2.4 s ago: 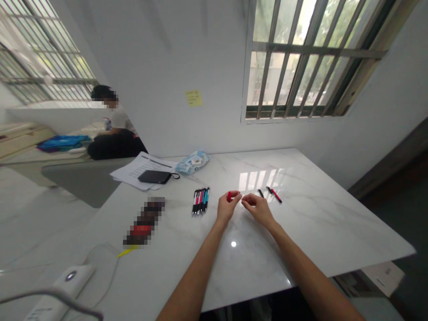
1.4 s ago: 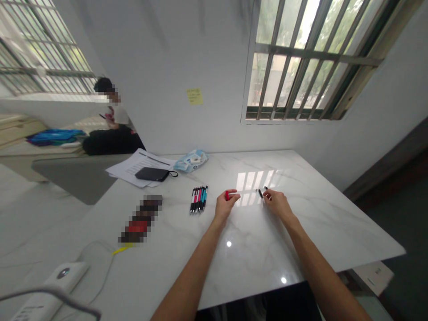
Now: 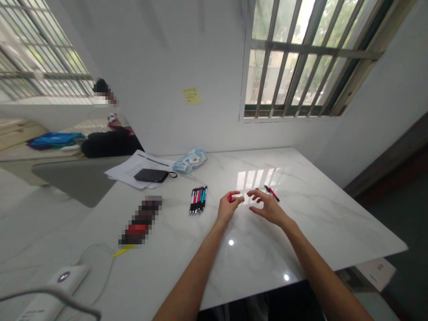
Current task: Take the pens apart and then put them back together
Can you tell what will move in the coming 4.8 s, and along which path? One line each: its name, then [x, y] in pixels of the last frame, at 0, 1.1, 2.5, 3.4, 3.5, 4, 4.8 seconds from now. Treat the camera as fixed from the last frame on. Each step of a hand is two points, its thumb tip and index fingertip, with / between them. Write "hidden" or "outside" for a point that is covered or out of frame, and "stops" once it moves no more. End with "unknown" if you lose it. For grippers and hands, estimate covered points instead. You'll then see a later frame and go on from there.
red pen barrel: [231, 197] [230, 194] [270, 191] [266, 193] stops
left hand: [245, 198]/[241, 193] [234, 193]/[237, 191] [252, 203]/[247, 203] [258, 198]/[260, 195] [258, 198]/[260, 194] [260, 198]/[259, 188] [259, 196]/[262, 189]
right hand: [252, 207]/[248, 196] [260, 195]/[253, 191] [273, 195]/[272, 195] [269, 200]/[265, 198] stops

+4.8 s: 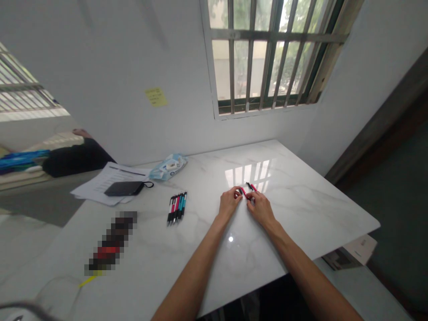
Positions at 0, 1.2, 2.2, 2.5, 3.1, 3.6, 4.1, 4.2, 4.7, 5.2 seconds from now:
blue pen: [182, 205] [183, 201] [205, 202] [207, 207] [209, 207] [211, 209] [211, 216] [209, 219] [207, 213] [214, 207]
left hand: [241, 197]/[243, 188] [184, 207]/[181, 208] [204, 206]/[197, 197] [205, 208]/[198, 200] [211, 208]/[215, 202] [213, 207]/[217, 209] [212, 205]/[218, 211] [212, 206]/[218, 213] [211, 206]/[213, 201] [218, 210]/[216, 208]
right hand: [250, 200]/[246, 198] [250, 200]/[247, 197] [210, 209]/[211, 208] [210, 208]/[208, 201] [214, 200]/[224, 210] [215, 200]/[218, 203] [216, 201]/[218, 197] [218, 198]/[220, 193] [233, 192]/[228, 191] [214, 205]/[227, 205]

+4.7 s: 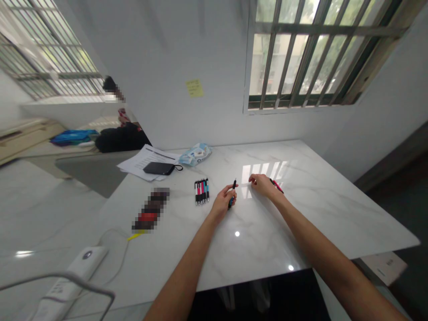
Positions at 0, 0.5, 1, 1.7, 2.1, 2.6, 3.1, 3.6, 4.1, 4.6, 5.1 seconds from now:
blue pen: [232, 196] [238, 192] [239, 196] [240, 197] [241, 197] [241, 199] [240, 198] [240, 197] [238, 198] [238, 198] [224, 191]
black pen grip: hidden hidden hidden hidden hidden hidden [244, 180] [260, 180] [253, 184] hidden hidden
left hand: [237, 190]/[238, 187] [242, 195]/[239, 194] [243, 194]/[242, 193] [244, 195]/[242, 194] [245, 196]/[243, 194] [245, 196]/[243, 194] [243, 195]/[242, 193] [243, 195]/[242, 192] [241, 194]/[240, 192] [241, 194]/[241, 192] [233, 188]/[233, 189]
right hand: [255, 183]/[249, 181] [239, 190]/[250, 193] [241, 188]/[240, 187] [244, 190]/[240, 182] [244, 189]/[241, 181] [244, 189]/[242, 180] [244, 184]/[243, 177] [260, 180]/[258, 176] [255, 188]/[254, 182] [240, 189]/[241, 190] [245, 188]/[245, 188]

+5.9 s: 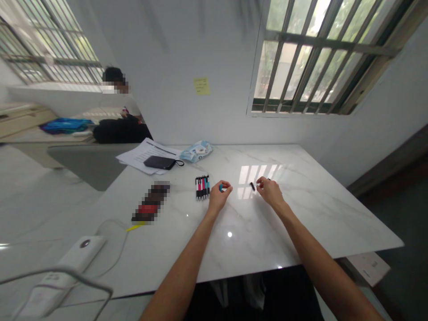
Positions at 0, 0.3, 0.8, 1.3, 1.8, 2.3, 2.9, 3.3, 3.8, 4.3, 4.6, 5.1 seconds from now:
blue pen: [221, 188] [228, 189] [249, 182] [255, 180] [254, 174] [257, 175] [262, 179] [264, 179] [264, 187] stops
left hand: [232, 187]/[230, 187] [234, 193]/[233, 193] [244, 189]/[244, 188] [247, 188]/[247, 187] [247, 178]/[248, 178] [241, 177]/[239, 175] [252, 189]/[249, 188] [248, 190]/[248, 190] [250, 192]/[251, 192] [253, 191]/[254, 188] [256, 200]/[254, 190] [255, 196]/[253, 188]
right hand: [259, 187]/[256, 183] [257, 189]/[255, 186] [256, 193]/[252, 186] [256, 193]/[251, 185] [252, 189]/[249, 182] [249, 187]/[248, 187] [261, 176]/[262, 173] [264, 186]/[260, 185] [262, 196]/[258, 193] [261, 193]/[258, 191] stops

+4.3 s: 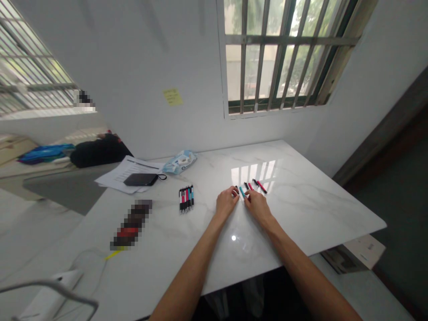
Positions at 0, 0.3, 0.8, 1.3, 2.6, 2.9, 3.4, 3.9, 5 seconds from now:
blue pen: [191, 197] [191, 197] [191, 197] [191, 197] [215, 197] [217, 193] [221, 197] [217, 196] [207, 191]
left hand: [238, 197]/[239, 193] [242, 205]/[239, 196] [240, 201]/[237, 194] [189, 203]/[189, 198] [197, 192]/[197, 187] [220, 193]/[222, 189] [225, 198]/[227, 193] [220, 194]/[224, 191] [211, 192]/[211, 187]
right hand: [246, 197]/[243, 196] [246, 198]/[243, 197] [245, 197]/[242, 195] [233, 206]/[227, 205] [215, 188]/[217, 187] [223, 187]/[227, 188] [225, 186]/[231, 195] [225, 188]/[226, 190] [227, 192]/[218, 191]

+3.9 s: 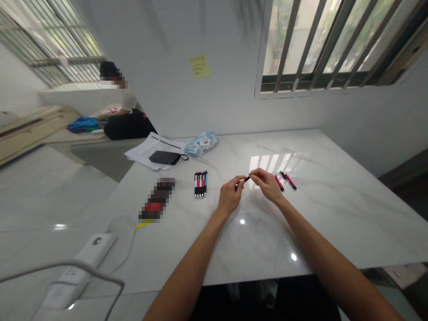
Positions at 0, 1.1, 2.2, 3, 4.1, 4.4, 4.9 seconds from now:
blue pen: [241, 183] [229, 176] [245, 188] stops
black pen grip: hidden hidden hidden hidden hidden [250, 173] [253, 162]
left hand: [244, 181]/[248, 179] [234, 177]/[234, 172] [249, 185]/[247, 182] stops
right hand: [252, 175]/[251, 178] [249, 179]/[240, 177] [247, 178]/[245, 175] [250, 179]/[247, 168] [251, 178]/[248, 168] [250, 179]/[249, 167] [255, 164]/[255, 151]

